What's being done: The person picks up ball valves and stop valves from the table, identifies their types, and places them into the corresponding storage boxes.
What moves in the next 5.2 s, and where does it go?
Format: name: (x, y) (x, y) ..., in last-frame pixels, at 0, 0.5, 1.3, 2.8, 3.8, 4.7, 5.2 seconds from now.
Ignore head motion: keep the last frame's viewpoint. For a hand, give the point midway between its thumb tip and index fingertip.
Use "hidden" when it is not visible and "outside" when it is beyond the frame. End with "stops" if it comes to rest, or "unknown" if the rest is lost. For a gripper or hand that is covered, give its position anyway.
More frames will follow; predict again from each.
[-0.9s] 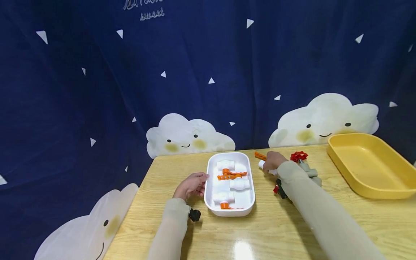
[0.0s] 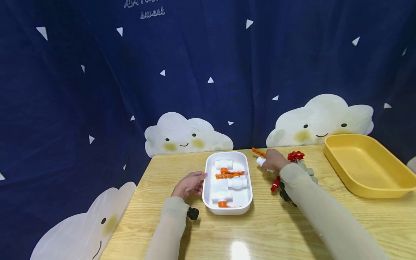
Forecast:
white ball valve with orange handle: (261, 160) (263, 160) (264, 161) (249, 162) (226, 180) (227, 183) (225, 184)
right hand: (266, 167) (267, 166) (268, 166) (254, 164) (235, 188) stops

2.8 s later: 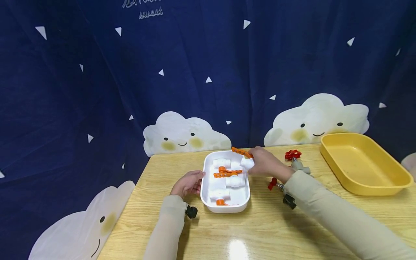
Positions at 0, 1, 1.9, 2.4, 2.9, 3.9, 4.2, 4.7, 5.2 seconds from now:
white ball valve with orange handle: (247, 161) (223, 178) (224, 182) (223, 183) (222, 182) (221, 183) (220, 183) (218, 183) (216, 182)
right hand: (251, 163) (233, 186) (236, 185) (235, 184) (233, 183) (230, 181) (224, 179) (223, 178) (221, 175)

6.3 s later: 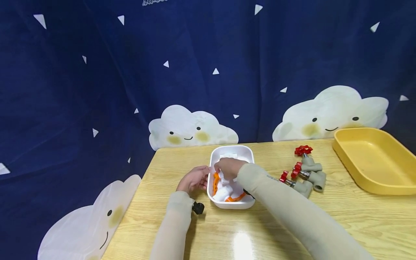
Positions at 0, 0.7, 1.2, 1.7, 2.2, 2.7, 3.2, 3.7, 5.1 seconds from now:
left hand: (214, 171) (214, 172) (215, 171) (214, 172) (215, 172) (214, 172) (214, 173) (212, 172) (204, 169)
right hand: (224, 176) (219, 174) (226, 162) (252, 160) (279, 170) (293, 178) (294, 181) (294, 184) (292, 190)

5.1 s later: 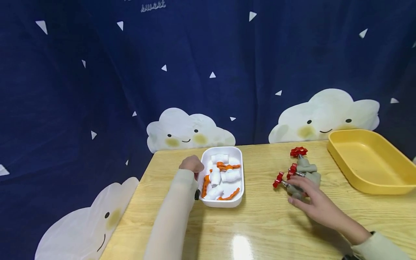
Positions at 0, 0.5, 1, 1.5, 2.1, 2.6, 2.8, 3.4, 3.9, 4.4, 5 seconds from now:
white storage box: (222, 177) (214, 175) (203, 172) (197, 171) (193, 170) (189, 171) (186, 171) (179, 171) (176, 171) stops
left hand: (201, 170) (194, 169) (183, 166) (176, 167) (174, 168) (170, 166) (167, 168) (160, 169) (157, 168) (160, 160) (191, 142)
right hand: (287, 190) (290, 191) (294, 192) (299, 192) (301, 192) (303, 190) (304, 190) (311, 190) (315, 190) (317, 192) (319, 190)

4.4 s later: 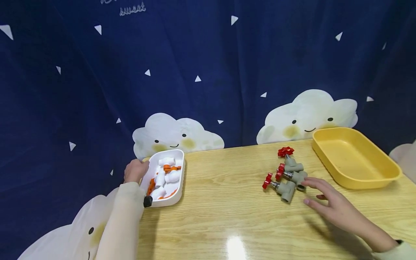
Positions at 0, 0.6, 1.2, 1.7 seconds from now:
left hand: (148, 167) (178, 147) (209, 170) (225, 185)
right hand: (304, 191) (306, 189) (312, 187) (314, 187)

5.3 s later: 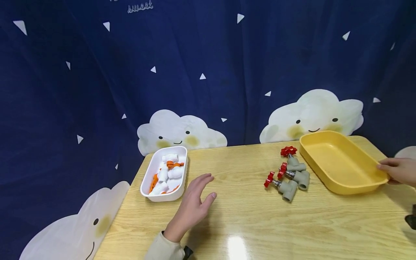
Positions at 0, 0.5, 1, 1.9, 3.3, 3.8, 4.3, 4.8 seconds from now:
yellow plastic tray: hidden hidden (327, 166) (313, 173) hidden (300, 180) (289, 182) (278, 182)
left hand: (216, 185) (217, 187) (218, 188) (214, 190) (214, 198) unknown

